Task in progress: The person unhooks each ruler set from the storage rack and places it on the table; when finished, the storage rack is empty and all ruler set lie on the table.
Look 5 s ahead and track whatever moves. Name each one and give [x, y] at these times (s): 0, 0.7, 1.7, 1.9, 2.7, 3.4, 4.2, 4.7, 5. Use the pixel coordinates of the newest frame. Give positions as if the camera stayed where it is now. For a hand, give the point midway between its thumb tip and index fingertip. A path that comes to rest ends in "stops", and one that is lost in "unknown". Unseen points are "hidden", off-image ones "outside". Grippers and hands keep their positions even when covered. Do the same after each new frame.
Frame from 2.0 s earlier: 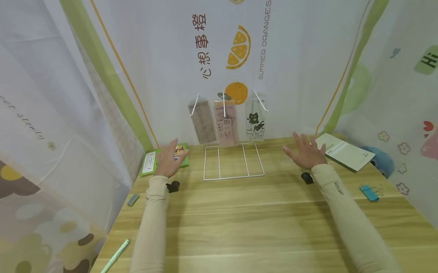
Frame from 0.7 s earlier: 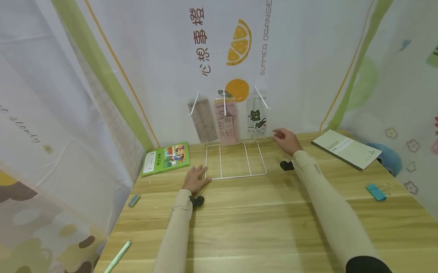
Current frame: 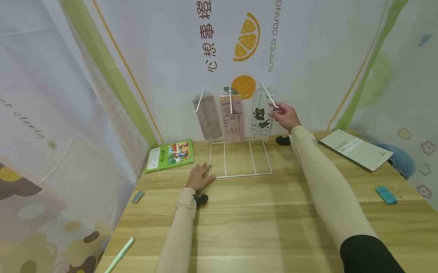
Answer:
white ruler set with black cats: [261, 117] [271, 130] [290, 154] [295, 173] [306, 213] [302, 215] stops
white ruler set with black cats: hidden [263, 115] [263, 115] [263, 115] [263, 115] [263, 115] [261, 117] [264, 125] [267, 131]
right hand: [270, 107] [278, 117] [294, 137] [296, 154] [303, 196] [292, 151] [267, 108] [272, 114] [275, 119]

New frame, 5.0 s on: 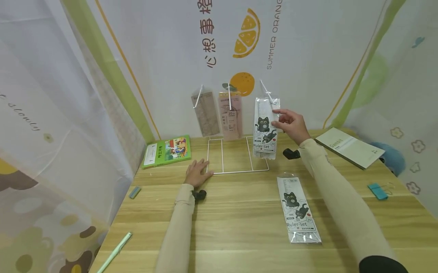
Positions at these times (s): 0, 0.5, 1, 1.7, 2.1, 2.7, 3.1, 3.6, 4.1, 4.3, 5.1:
white ruler set with black cats: [266, 128] [272, 139] [278, 146] [274, 196] [270, 207] stops
pink ruler set: [231, 117] [231, 117] [231, 117] [231, 117] [231, 117] [231, 117] [231, 117] [231, 117] [230, 118] [230, 122] [234, 142]
right hand: [273, 117] [280, 127] [286, 131] [274, 178] [271, 190] [271, 191] [261, 150] [238, 114] [235, 113] [235, 114] [240, 130]

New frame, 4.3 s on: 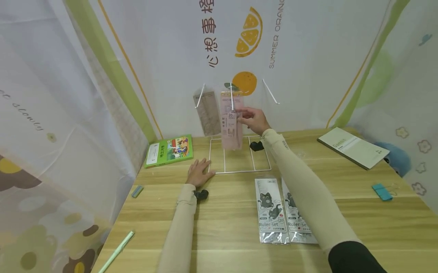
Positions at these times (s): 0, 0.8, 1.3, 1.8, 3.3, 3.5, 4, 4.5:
pink ruler set: [232, 121] [236, 142] [237, 150] [241, 177] [245, 212] stops
right hand: [237, 114] [242, 130] [243, 136] [245, 160] [247, 186] [248, 164] [242, 118] [235, 105]

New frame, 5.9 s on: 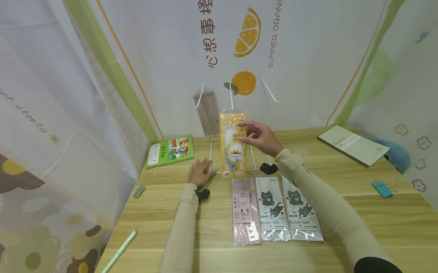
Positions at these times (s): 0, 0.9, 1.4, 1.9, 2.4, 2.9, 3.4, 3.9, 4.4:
yellow cartoon ruler set: [233, 145] [230, 195] [221, 212] stops
right hand: [240, 132] [230, 177] [223, 195] [222, 193] [266, 154] [269, 162] stops

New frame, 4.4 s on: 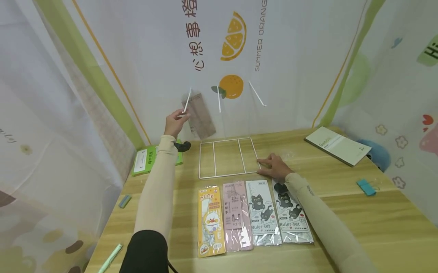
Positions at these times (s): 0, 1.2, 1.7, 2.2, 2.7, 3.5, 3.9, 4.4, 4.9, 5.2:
translucent grey-mauve ruler set: [199, 116] [196, 142] [192, 149] [187, 161] [183, 207] [182, 219] stops
left hand: [188, 112] [184, 129] [181, 136] [175, 147] [179, 187] [179, 201] [179, 197] [183, 146] [185, 117] [190, 111]

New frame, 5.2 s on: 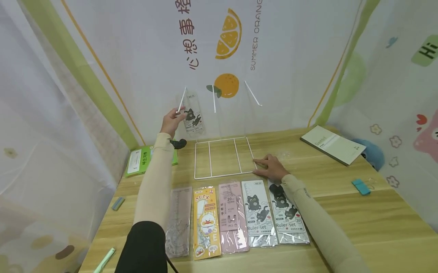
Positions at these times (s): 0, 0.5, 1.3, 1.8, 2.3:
white ruler set with black cats: [192, 115] [193, 124] [184, 146] [180, 155] [164, 202]
left hand: [185, 110] [183, 115] [175, 135] [171, 143] [157, 185]

